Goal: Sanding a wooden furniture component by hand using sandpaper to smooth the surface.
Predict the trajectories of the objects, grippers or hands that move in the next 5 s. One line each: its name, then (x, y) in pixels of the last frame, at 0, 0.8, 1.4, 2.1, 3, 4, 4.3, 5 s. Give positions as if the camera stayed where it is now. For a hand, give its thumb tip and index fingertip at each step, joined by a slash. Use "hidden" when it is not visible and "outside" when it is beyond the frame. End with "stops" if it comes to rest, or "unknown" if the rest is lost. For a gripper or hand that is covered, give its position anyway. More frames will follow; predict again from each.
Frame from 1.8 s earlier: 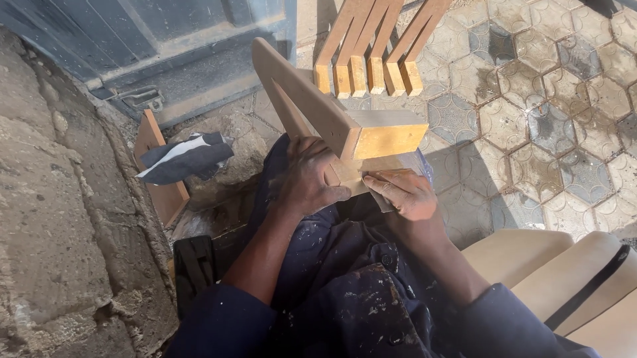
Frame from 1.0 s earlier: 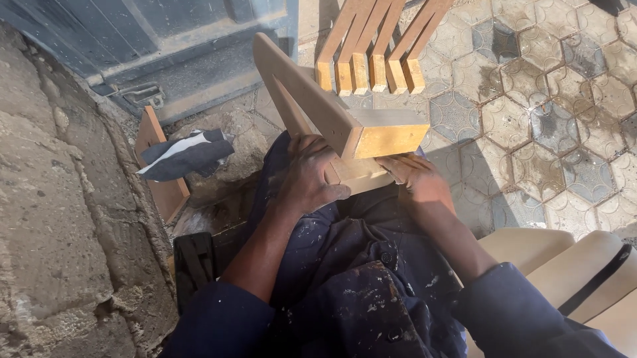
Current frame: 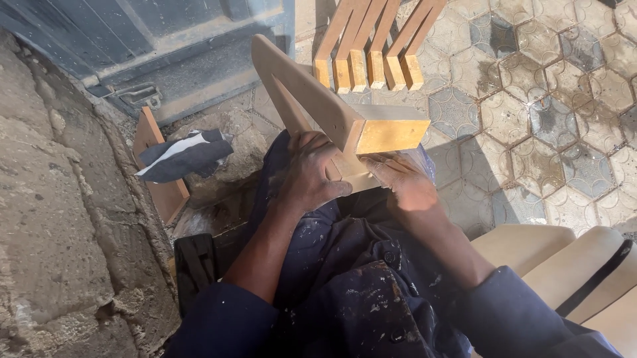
small piece of sandpaper: (378, 176) (370, 178) (378, 172) (392, 169) (357, 184) (340, 180) (340, 184) (367, 170)
right hand: (396, 173)/(359, 146) (382, 177)/(344, 161) (389, 169)/(364, 144) (410, 174)/(383, 156) (369, 186)/(334, 156) (354, 185)/(322, 168) (354, 188)/(329, 170) (380, 175)/(357, 157)

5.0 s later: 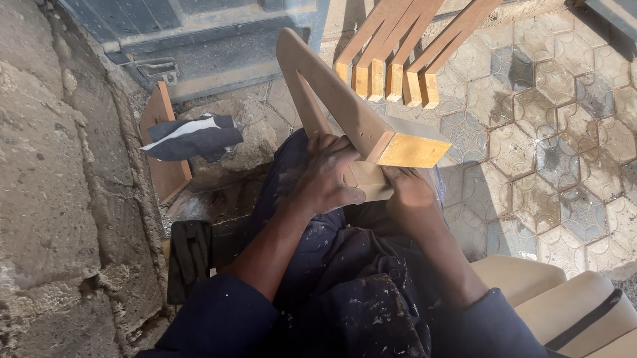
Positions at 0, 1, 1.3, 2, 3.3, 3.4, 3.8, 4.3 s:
V-shaped wooden furniture leg: (344, 114) (360, 111) (369, 119) (364, 121) stops
small piece of sandpaper: (389, 181) (430, 183) (424, 192) (429, 194) (452, 189) (448, 183) (444, 182) (451, 189)
left hand: (362, 196)/(364, 166) (388, 190)/(379, 173) (386, 197)/(378, 177) (392, 203)/(375, 181) (391, 197)/(381, 184) stops
right hand: (402, 188)/(381, 166) (444, 189)/(423, 156) (438, 204)/(419, 172) (416, 194)/(421, 171) (452, 197)/(439, 178) (444, 191)/(433, 173) (441, 191)/(424, 175) (461, 203)/(436, 179)

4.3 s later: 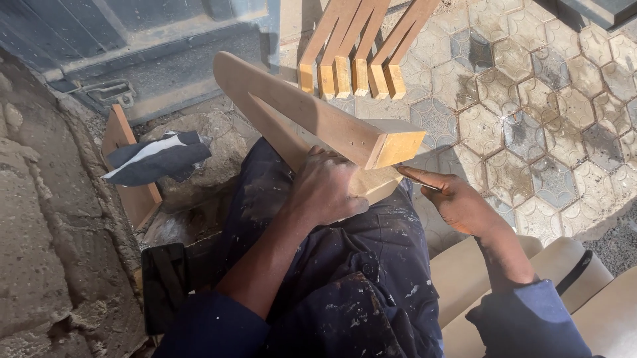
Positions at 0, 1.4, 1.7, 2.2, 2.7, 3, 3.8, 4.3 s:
small piece of sandpaper: (416, 180) (388, 193) (381, 205) (389, 191) (397, 182) (397, 190) (378, 197) (388, 190)
right hand: (427, 192)/(400, 172) (382, 197)/(374, 176) (389, 212)/(365, 184) (393, 193)/(384, 176) (393, 177)/(390, 170) (405, 203)/(392, 179) (391, 211)/(371, 185) (405, 202)/(385, 181)

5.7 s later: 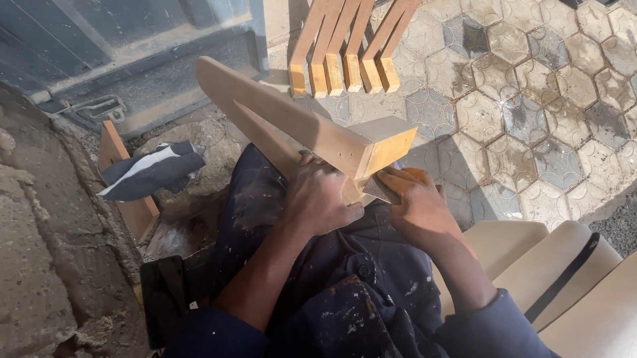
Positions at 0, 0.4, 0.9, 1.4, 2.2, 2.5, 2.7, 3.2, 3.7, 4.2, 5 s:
small piece of sandpaper: (378, 190) (380, 189) (364, 181) (366, 181) (390, 172) (413, 179) (408, 173) (405, 183) (376, 201) (389, 202) (380, 205)
right hand: (403, 204)/(376, 176) (410, 203)/(379, 181) (381, 192)/(364, 180) (388, 188)/(369, 177) (414, 192)/(383, 168) (432, 207)/(405, 179) (417, 199)/(391, 172) (431, 198)/(390, 167) (402, 202)/(357, 180) (397, 212)/(378, 185) (390, 201)/(362, 179)

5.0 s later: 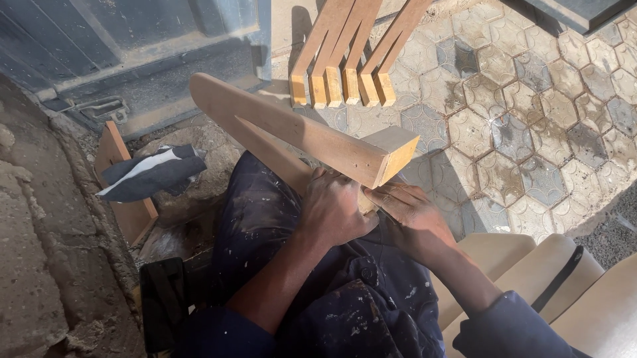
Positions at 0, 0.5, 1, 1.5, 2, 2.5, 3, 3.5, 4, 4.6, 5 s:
small piece of sandpaper: (383, 209) (404, 190) (378, 209) (376, 217) (374, 213) (378, 219) (368, 214) (369, 216) (372, 210) (379, 214) (389, 207)
left hand: (368, 206)/(357, 194) (373, 211)/(355, 190) (363, 228)/(339, 200) (361, 229)/(339, 202) (361, 226)/(337, 200) (363, 227)/(344, 198) (363, 222)/(344, 191) (360, 224)/(342, 193) (358, 226)/(339, 196) (360, 225)/(340, 203) (357, 224)/(341, 205)
right hand: (393, 204)/(365, 183) (407, 190)/(389, 181) (370, 202)/(361, 180) (384, 222)/(352, 192) (391, 213)/(341, 191) (407, 221)/(341, 197) (387, 214)/(337, 188) (381, 230)/(346, 202) (380, 209)/(347, 191) (394, 216)/(354, 199) (396, 208)/(381, 181)

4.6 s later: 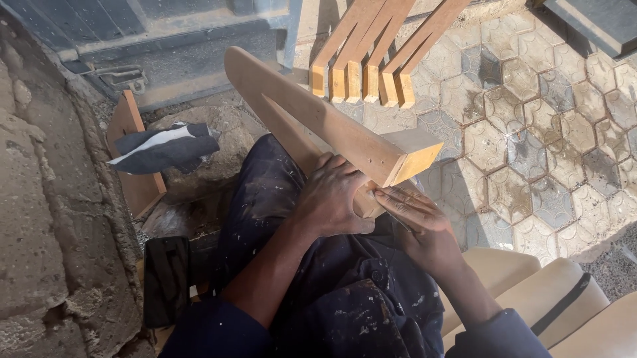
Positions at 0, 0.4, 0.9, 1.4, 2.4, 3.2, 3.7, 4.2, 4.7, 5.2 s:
V-shaped wooden furniture leg: (338, 136) (341, 138) (339, 138) (343, 142) (223, 181) (222, 180) (233, 168) (258, 137) (326, 138) (332, 143)
small piece of sandpaper: (396, 214) (407, 208) (403, 213) (390, 213) hidden hidden hidden hidden (381, 201) (404, 211)
left hand: (376, 222)/(358, 198) (374, 220)/(360, 200) (371, 222)/(361, 199) (374, 227)/(363, 197) (189, 288)/(173, 247) (189, 256)/(146, 262) (224, 179)/(229, 192) (248, 157)/(254, 177) (328, 161)/(288, 140) (336, 170)/(329, 158)
right hand: (410, 218)/(373, 195) (414, 210)/(403, 181) (407, 208)/(383, 187) (395, 223)/(377, 194) (260, 272)/(223, 215) (257, 263)/(217, 207) (263, 264)/(221, 210) (306, 232)/(262, 188) (383, 232)/(364, 189) (416, 216)/(398, 194)

